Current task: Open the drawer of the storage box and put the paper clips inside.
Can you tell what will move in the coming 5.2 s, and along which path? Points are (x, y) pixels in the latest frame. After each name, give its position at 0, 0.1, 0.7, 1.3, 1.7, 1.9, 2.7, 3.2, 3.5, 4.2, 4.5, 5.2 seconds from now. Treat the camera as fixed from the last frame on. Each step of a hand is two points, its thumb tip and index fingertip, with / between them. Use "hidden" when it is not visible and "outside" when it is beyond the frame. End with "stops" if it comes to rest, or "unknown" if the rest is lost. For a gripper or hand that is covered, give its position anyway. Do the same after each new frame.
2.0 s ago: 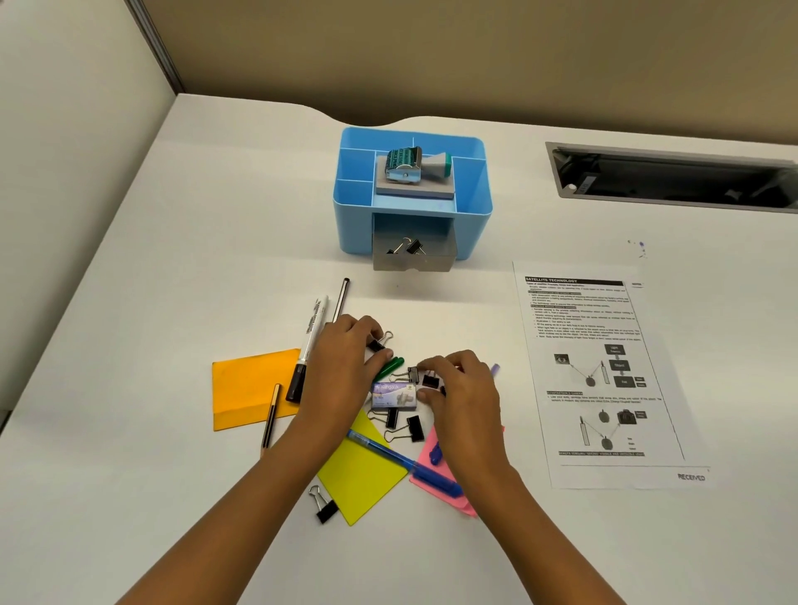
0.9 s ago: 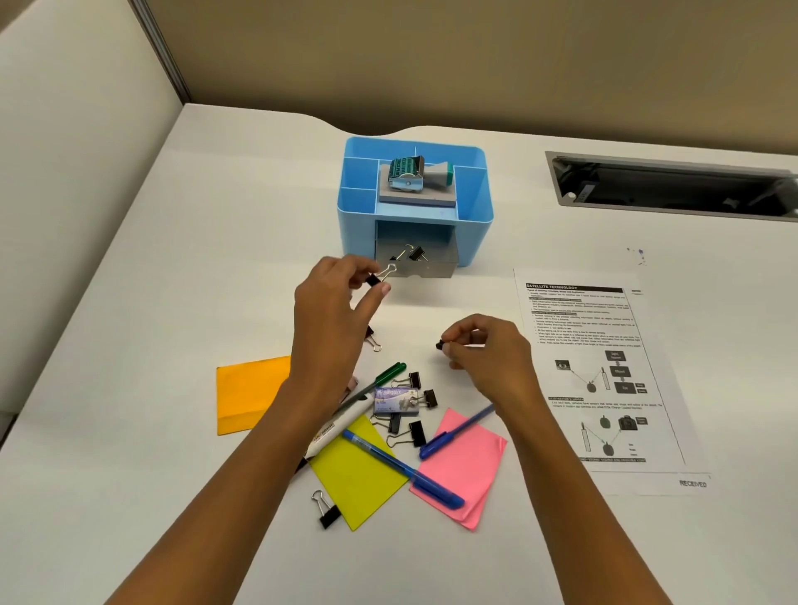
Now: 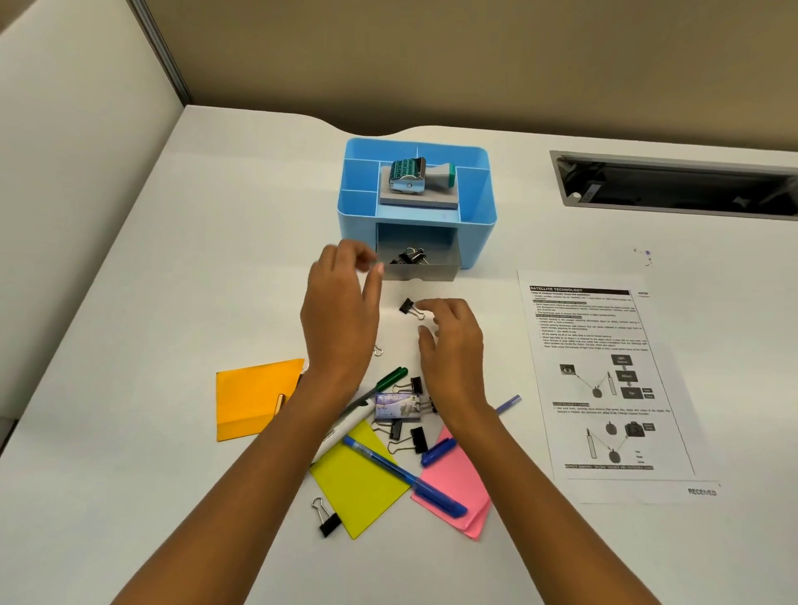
black binder clip: (377, 351) (376, 343) (371, 309) (367, 276) (422, 254) (421, 257) hidden hidden hidden hidden hidden hidden
black binder clip: (410, 307) (405, 309) (439, 298) (433, 252) hidden hidden hidden hidden hidden hidden hidden hidden
black binder clip: (429, 404) (429, 404) (429, 404) (429, 404) (429, 404) (429, 404) (443, 405) (472, 363) (463, 275) (437, 259) hidden hidden
black binder clip: (394, 429) (394, 429) (394, 429) (394, 429) (394, 429) (394, 429) (396, 428) (399, 423) (403, 424) (392, 289) (415, 250) hidden
left hand: (379, 268)/(365, 259) (371, 303)/(355, 294) (363, 334)/(355, 322) (375, 276)/(372, 261) (418, 236)/(409, 220) (414, 250)/(407, 228) (391, 442)/(390, 417) (395, 434)/(389, 418) (398, 440)/(393, 423) (391, 283)/(382, 273) (413, 238)/(405, 231) (415, 350)/(412, 344)
right hand: (425, 328)/(419, 301) (418, 329)/(410, 298) (432, 300)/(429, 288) (448, 247)/(445, 238) (465, 343)/(458, 332) (456, 376)/(450, 362) (452, 422)/(442, 399) (474, 371)/(473, 350) (462, 287)/(466, 265) (460, 279)/(454, 249) (466, 346)/(455, 322) (427, 458)/(427, 433)

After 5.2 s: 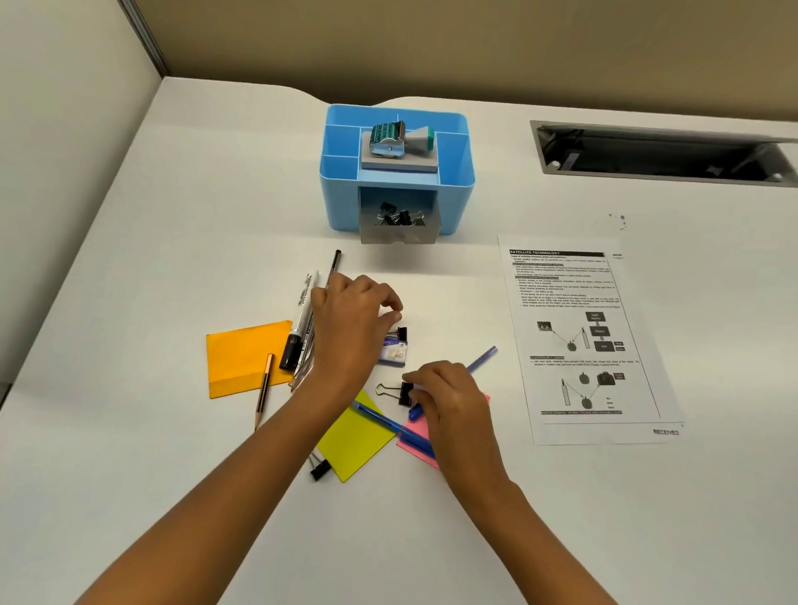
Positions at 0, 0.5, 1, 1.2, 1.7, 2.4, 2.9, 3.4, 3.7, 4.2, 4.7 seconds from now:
black binder clip: (403, 393) (404, 396) (427, 338) (425, 254) (411, 216) hidden hidden hidden hidden hidden hidden
black binder clip: (401, 334) (404, 335) (396, 311) (384, 290) (377, 245) (401, 219) hidden hidden hidden hidden hidden
black binder clip: (319, 469) (319, 469) (319, 469) (319, 469) (319, 469) (319, 469) (319, 469) (322, 467) (331, 460) (350, 389) (410, 203)
left hand: (398, 308)/(396, 303) (407, 329)/(402, 316) (396, 306)/(388, 300) (383, 285)/(375, 277) (380, 244)/(364, 235) (393, 210)/(389, 201) (309, 447)/(309, 436) (317, 461)/(321, 448) (330, 459)/(330, 445) (344, 401)/(338, 377) (318, 378)/(300, 341)
right hand: (410, 406)/(411, 385) (401, 421)/(404, 392) (436, 342)/(431, 328) (433, 260)/(430, 246) (431, 223)/(426, 210) (455, 330)/(445, 316) (383, 422)/(370, 414) (380, 447)/(368, 439) (351, 466)/(342, 449) (364, 375)/(359, 367) (407, 200)/(414, 192)

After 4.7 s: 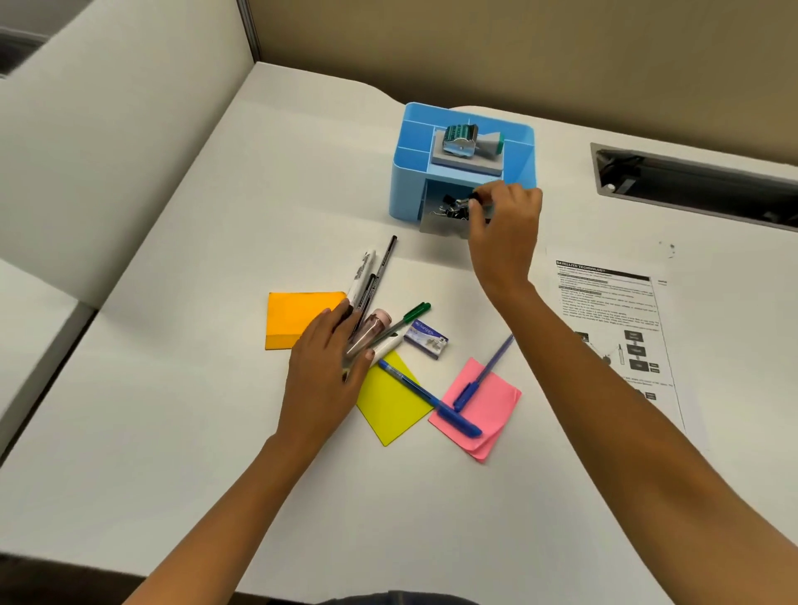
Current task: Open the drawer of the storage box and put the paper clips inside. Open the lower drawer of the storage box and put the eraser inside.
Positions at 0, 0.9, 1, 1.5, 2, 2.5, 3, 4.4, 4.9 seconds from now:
upper translucent drawer: (446, 212) (449, 206) (449, 203) (457, 195) stops
lower translucent drawer: hidden hidden (441, 215) (441, 215) (441, 215) (440, 209) (440, 230) (437, 241) (439, 245)
eraser in purple and white sleeve: (426, 338) (426, 338) (426, 338) (426, 338) (426, 338) (426, 338) (426, 338) (442, 220) (439, 237)
left hand: (367, 347)/(354, 312) (361, 347)/(351, 308) (361, 347)/(351, 309) (362, 347)/(352, 309) (393, 232)/(397, 200) (410, 203)/(415, 166) (410, 203)/(415, 166) (425, 254)/(413, 247) (429, 254)/(414, 245)
right hand: (474, 197)/(481, 190) (462, 212)/(491, 174) (463, 206)/(491, 172) (468, 199)/(487, 174) (468, 234)/(469, 204) (463, 227)/(462, 206) (453, 248)/(453, 234) (438, 235)/(449, 206) (453, 242)/(457, 222)

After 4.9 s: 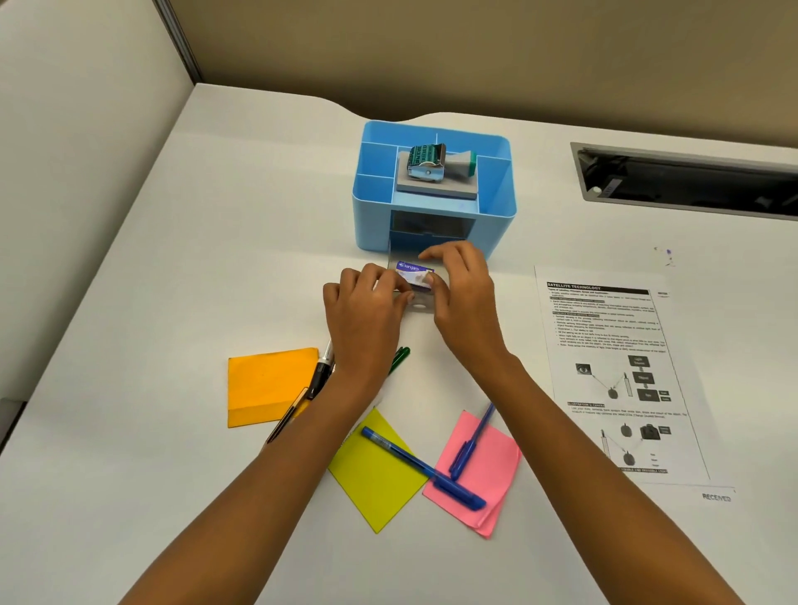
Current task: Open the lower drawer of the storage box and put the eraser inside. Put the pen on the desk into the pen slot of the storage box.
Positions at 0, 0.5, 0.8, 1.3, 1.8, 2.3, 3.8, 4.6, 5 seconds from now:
lower translucent drawer: (415, 282) (430, 257) (433, 248) (427, 243) stops
eraser in purple and white sleeve: (414, 274) (416, 246) hidden hidden hidden hidden hidden hidden hidden
blue ballpoint pen: (479, 430) (479, 430) (479, 430) (479, 430) (492, 430) (502, 441) (485, 197) stops
green-capped pen: (397, 361) (397, 361) (397, 361) (397, 361) (397, 361) (397, 357) (414, 286) (476, 276) (535, 178)
left hand: (405, 293)/(387, 284) (418, 258)/(390, 211) (411, 243)/(390, 200) (413, 251)/(392, 194) (400, 366)/(391, 336) (402, 359)/(394, 347) (416, 292)/(411, 273) (434, 302)/(433, 265) (392, 343)/(397, 326)
right hand: (430, 279)/(432, 257) (471, 307)/(481, 277) (466, 316)/(474, 285) (497, 327)/(477, 305) (504, 443)/(484, 420) (486, 435)/(467, 431) (514, 197)/(543, 180) (503, 259)/(505, 246) (557, 164)/(558, 158)

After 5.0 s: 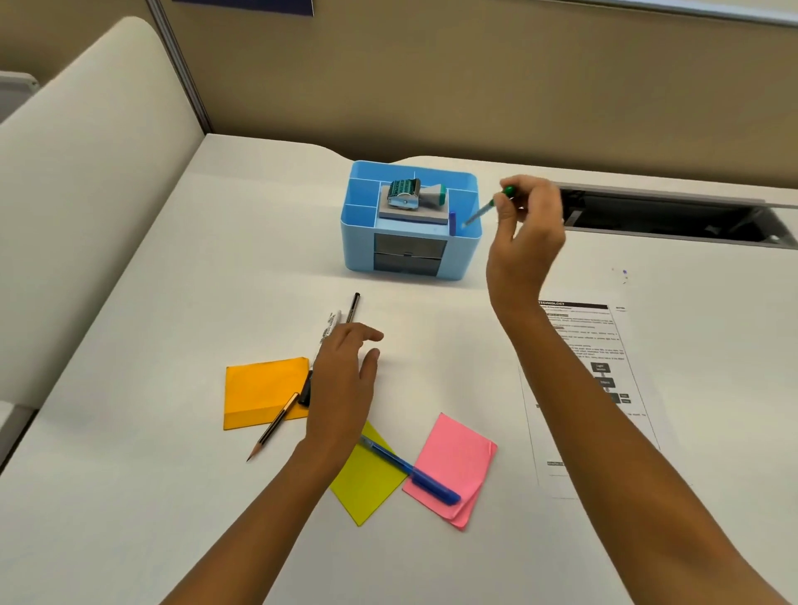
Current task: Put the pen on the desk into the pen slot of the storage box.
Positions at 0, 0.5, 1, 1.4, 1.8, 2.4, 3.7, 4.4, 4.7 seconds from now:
green-capped pen: (489, 206) (460, 225) stops
translucent blue gel pen: (408, 469) (408, 469) (408, 469) (396, 468) (424, 438) (398, 375) (474, 217) (448, 201) (448, 201)
white marker with black cap: (320, 446) (320, 446) (320, 446) (320, 446) (320, 446) (320, 446) (320, 446) (335, 423) (324, 442)
black and gold pencil: (273, 427) (275, 422) (277, 417) (265, 430) (263, 432) (238, 451) stops
left hand: (373, 350)/(378, 335) (326, 366)/(329, 361) (267, 429)/(259, 423) (265, 434)/(258, 430) (280, 426)/(272, 411) (333, 365)/(346, 372) (324, 391)/(329, 380) (337, 418)/(320, 400) (303, 406)/(307, 405)
right hand: (505, 194)/(506, 190) (460, 228)/(474, 209) (377, 385)/(376, 373) (359, 433)/(357, 422) (391, 427)/(387, 421) (428, 381)/(418, 366) (475, 226)/(484, 194) (369, 418)/(359, 402) (369, 426)/(356, 406)

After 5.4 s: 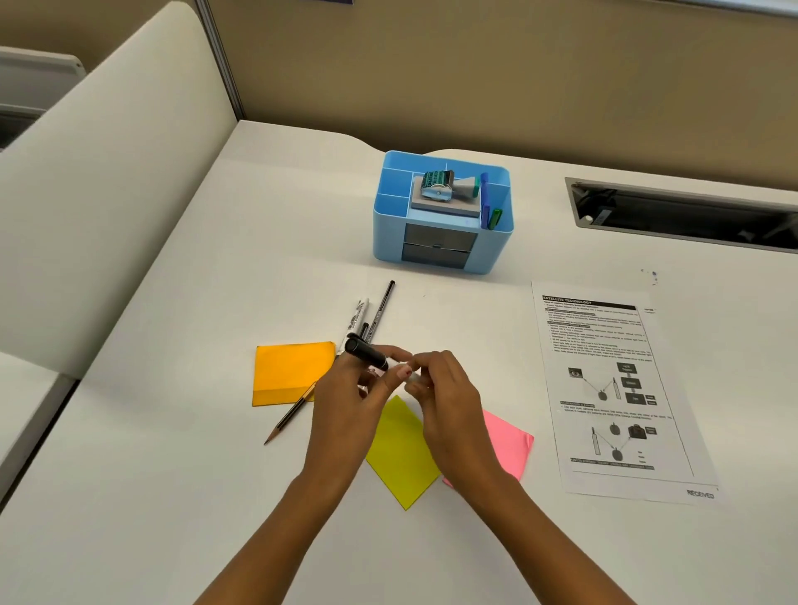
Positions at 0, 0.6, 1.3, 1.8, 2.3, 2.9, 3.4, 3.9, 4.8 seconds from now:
white marker with black cap: (384, 363) (407, 310) (406, 199) stops
white marker with black cap and printed label: (357, 319) (357, 319) (345, 330) (326, 298) (356, 263) (391, 192) stops
black and grey pen: (364, 331) (364, 331) (364, 331) (364, 331) (364, 331) (364, 331) (364, 331) (361, 355) (444, 305)
grey pencil with black end: (380, 311) (380, 311) (380, 311) (380, 311) (380, 311) (380, 311) (380, 311) (380, 311) (367, 341)
left hand: (405, 361)/(406, 351) (388, 327)/(385, 310) (343, 346)/(327, 347) (331, 311)/(341, 314) (349, 295)/(364, 291) (353, 347)/(346, 323) (348, 347)/(346, 323) (344, 342)/(346, 325) (357, 359)/(353, 353)
right hand: (421, 377)/(412, 364) (420, 289)/(422, 270) (404, 193)/(410, 179) (402, 238)/(409, 222) (390, 268)/(391, 259) (395, 173)/(396, 171) (397, 204)/(399, 184) (387, 340)/(374, 328) (465, 325)/(458, 317)

